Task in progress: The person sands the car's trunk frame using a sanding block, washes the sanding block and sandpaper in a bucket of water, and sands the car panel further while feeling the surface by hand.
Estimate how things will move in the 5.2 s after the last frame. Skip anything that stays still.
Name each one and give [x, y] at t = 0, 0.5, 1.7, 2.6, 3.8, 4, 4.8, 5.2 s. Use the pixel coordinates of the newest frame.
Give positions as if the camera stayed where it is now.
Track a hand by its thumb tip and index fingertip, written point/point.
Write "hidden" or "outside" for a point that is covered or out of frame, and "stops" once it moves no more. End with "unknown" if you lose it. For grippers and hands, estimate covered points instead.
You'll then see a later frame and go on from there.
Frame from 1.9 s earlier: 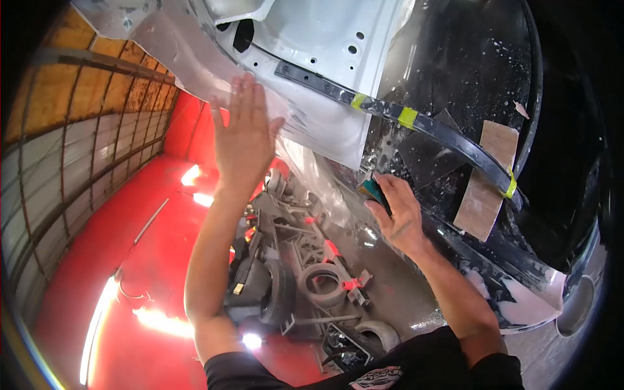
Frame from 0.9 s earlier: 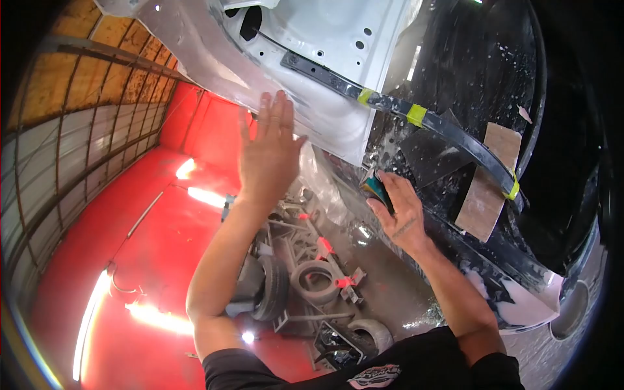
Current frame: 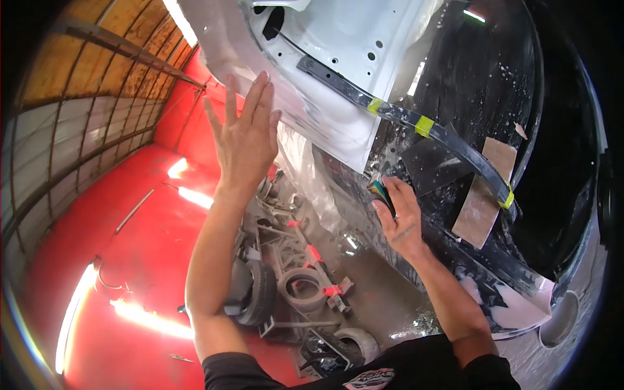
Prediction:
teal sanding block wrapped in sandpaper: [380, 194] [289, 108] [234, 45] [325, 141] [352, 183] [305, 155] [221, 12] [230, 21]
left hand: [274, 114]/[268, 83] [214, 60]/[222, 52] [208, 56]/[227, 53] [293, 149]/[285, 124] [368, 201]/[347, 176] [331, 167]/[313, 148] [231, 49]/[239, 29] [233, 53]/[244, 26]
right hand: [377, 204]/[385, 179] [294, 122]/[290, 96] [233, 62]/[244, 35] [340, 123]/[324, 121] [383, 227]/[382, 198] [442, 185]/[437, 155] [458, 183]/[455, 156] [460, 185]/[457, 159]

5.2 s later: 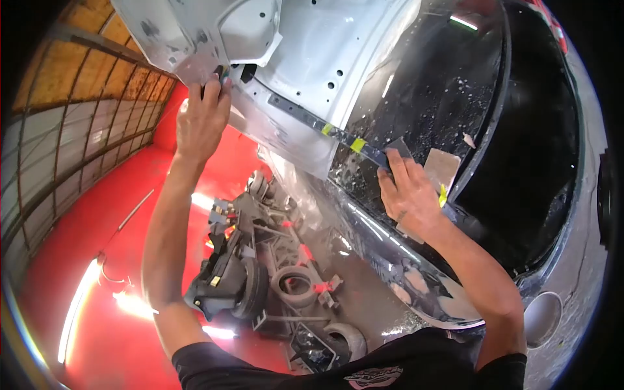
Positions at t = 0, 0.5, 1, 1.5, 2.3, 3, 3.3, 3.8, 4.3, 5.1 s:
teal sanding block wrapped in sandpaper: [215, 77] [241, 109] [218, 79] [231, 95] [240, 104] [229, 109] [234, 111] [216, 100] [235, 111] [214, 77]
left hand: [219, 101]/[225, 81] [239, 124]/[243, 103] [223, 105]/[228, 83] [238, 115]/[239, 97] [240, 122]/[246, 104] [226, 126]/[232, 108] [233, 126]/[243, 108] [214, 113]/[226, 95] [238, 124]/[246, 109] [220, 102]/[226, 77]

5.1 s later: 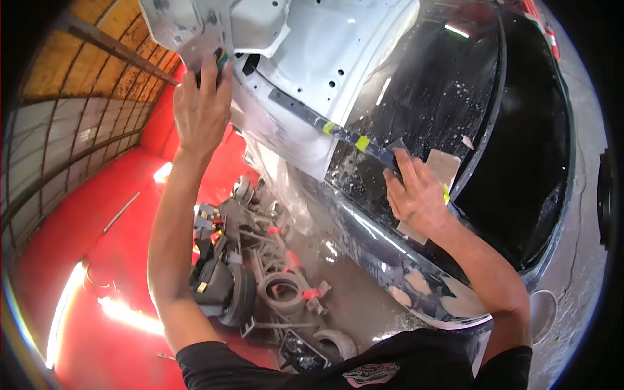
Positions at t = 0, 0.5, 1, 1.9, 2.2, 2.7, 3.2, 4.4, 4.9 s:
teal sanding block wrapped in sandpaper: [216, 64] [235, 99] [215, 66] [239, 98] [220, 68] [243, 99] [215, 57] [242, 101] [233, 91]
left hand: [220, 92]/[230, 65] [236, 112]/[242, 90] [223, 84]/[230, 61] [242, 113]/[245, 93] [222, 95]/[227, 71] [247, 113]/[254, 93] [219, 91]/[230, 64] [246, 121]/[250, 99] [234, 106]/[240, 84]

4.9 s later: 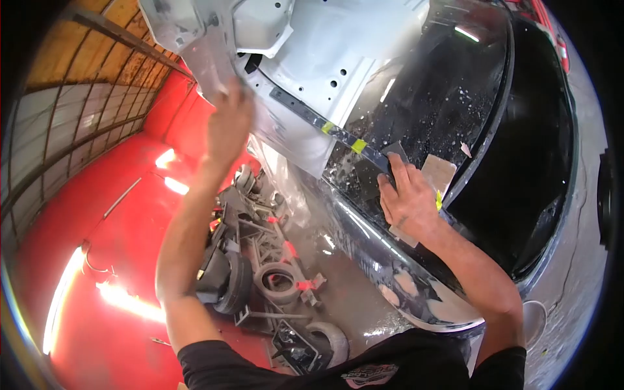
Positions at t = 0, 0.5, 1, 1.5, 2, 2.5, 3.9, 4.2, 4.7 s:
teal sanding block wrapped in sandpaper: [235, 90] [272, 166] [301, 266] [300, 271] [305, 278] [338, 272] hidden [515, 323] [516, 332]
left hand: [235, 104]/[241, 83] [281, 177]/[284, 163] [309, 273]/[302, 263] [307, 277]/[301, 268] [312, 281]/[303, 270] [346, 281]/[333, 256] [512, 327]/[508, 322] [516, 316]/[514, 327] [519, 323]/[512, 332]
right hand: [387, 194]/[384, 175] [383, 187]/[374, 168] [198, 108]/[205, 55] [252, 142]/[249, 109] [225, 124]/[229, 87] [339, 259]/[342, 237] [513, 332]/[517, 330] [511, 327]/[515, 323] [509, 334]/[509, 334]

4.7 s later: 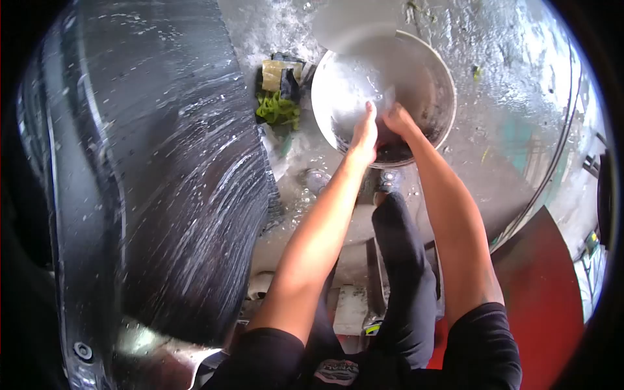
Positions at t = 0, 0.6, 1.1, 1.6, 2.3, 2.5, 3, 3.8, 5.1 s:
teal sanding block wrapped in sandpaper: [386, 103] [425, 292] hidden hidden hidden hidden hidden hidden hidden
left hand: [368, 99]/[379, 114] [406, 271]/[391, 203] unknown
right hand: [380, 113]/[382, 110] [483, 330]/[425, 283] unknown

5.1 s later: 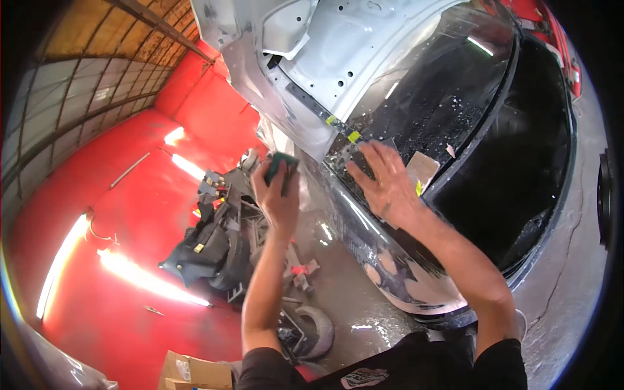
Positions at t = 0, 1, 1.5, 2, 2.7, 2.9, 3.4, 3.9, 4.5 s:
teal sanding block wrapped in sandpaper: [282, 170] [243, 55] [252, 61] [252, 33] [245, 33] [256, 75] [254, 69] [248, 71] [251, 62]
left hand: [294, 176]/[283, 162] [256, 68]/[257, 57] [258, 78]/[259, 69] [256, 53]/[258, 41] [247, 61]/[255, 43] [262, 86]/[264, 76] [256, 90]/[264, 73] [253, 88]/[257, 70] [255, 82]/[261, 65]
right hand: [368, 184]/[353, 164] [368, 169]/[367, 155] [369, 171]/[371, 159] [366, 171]/[368, 160] [370, 172]/[370, 158] stops

